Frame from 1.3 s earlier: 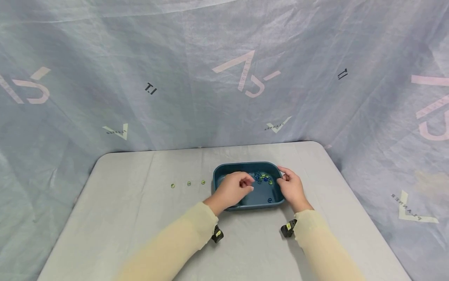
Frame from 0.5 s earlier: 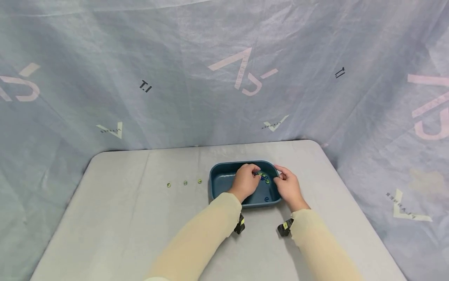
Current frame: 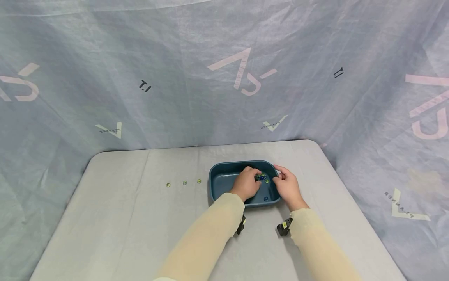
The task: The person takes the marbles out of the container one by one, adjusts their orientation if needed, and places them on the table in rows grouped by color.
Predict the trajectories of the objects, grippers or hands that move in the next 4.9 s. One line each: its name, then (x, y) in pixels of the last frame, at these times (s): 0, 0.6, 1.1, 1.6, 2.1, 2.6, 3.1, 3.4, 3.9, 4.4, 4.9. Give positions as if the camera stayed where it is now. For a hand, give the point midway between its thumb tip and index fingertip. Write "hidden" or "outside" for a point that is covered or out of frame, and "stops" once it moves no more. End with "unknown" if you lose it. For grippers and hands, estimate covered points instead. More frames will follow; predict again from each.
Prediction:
clear glass marble with pale swirl: hidden (259, 181) (259, 182) (259, 182) (260, 177) (259, 172) (257, 173) (254, 174) (236, 176) (209, 180) (180, 188)
left hand: (262, 177) (264, 182) (261, 185) (260, 185) (261, 178) (260, 170) (258, 174) (255, 175) (238, 177) (211, 180) (182, 187)

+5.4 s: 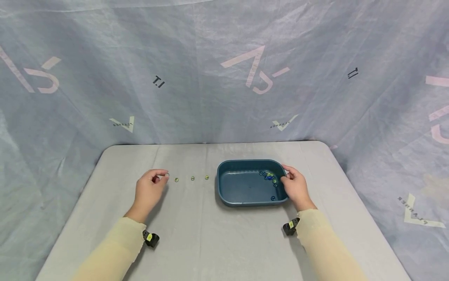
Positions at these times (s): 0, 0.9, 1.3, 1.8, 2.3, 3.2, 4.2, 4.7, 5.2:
left hand: (167, 175) (163, 181) (163, 180) (164, 180) (163, 180) (208, 177) (260, 181) (270, 181) (274, 179)

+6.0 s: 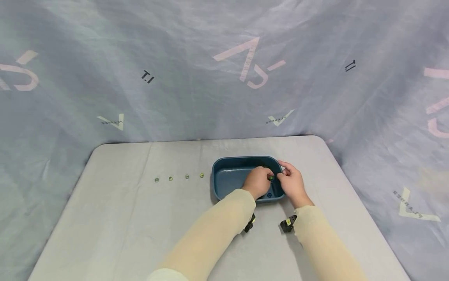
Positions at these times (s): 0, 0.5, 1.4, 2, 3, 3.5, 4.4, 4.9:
yellow-green glass marble: (271, 178) (271, 178) (270, 179) (270, 175) (241, 183) (203, 179) (141, 173) (143, 179)
left hand: (272, 178) (271, 179) (269, 184) (270, 176) (243, 184) (205, 179) (141, 173) (143, 179)

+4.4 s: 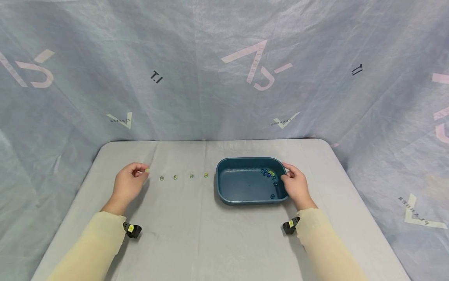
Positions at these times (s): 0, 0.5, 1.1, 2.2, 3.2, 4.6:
left hand: (147, 171) (149, 176) (148, 178) (152, 172) (243, 176) (275, 173)

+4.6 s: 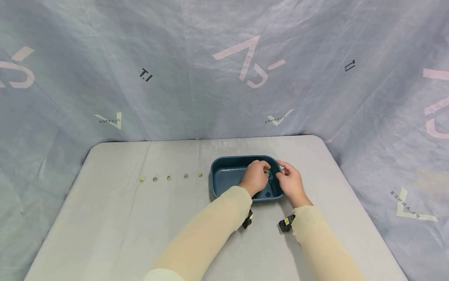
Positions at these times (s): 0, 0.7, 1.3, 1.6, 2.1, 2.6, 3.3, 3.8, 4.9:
yellow-green glass marble: (267, 172) (268, 173) (267, 174) (267, 178) (267, 177) (267, 174) (263, 173) (257, 186) (186, 193)
left hand: (270, 172) (271, 174) (269, 176) (267, 180) (269, 179) (269, 174) (266, 174) (259, 187) (186, 193)

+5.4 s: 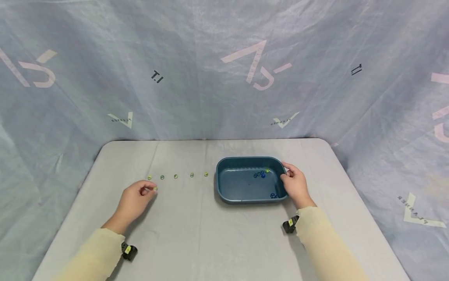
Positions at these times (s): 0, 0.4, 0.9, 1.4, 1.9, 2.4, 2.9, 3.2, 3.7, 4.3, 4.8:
yellow-green glass marble: (155, 189) (137, 181) stops
left hand: (155, 190) (137, 181) (135, 177) (136, 179) (136, 179) (136, 180) (140, 173) (175, 169) (220, 185) (249, 178) (265, 170)

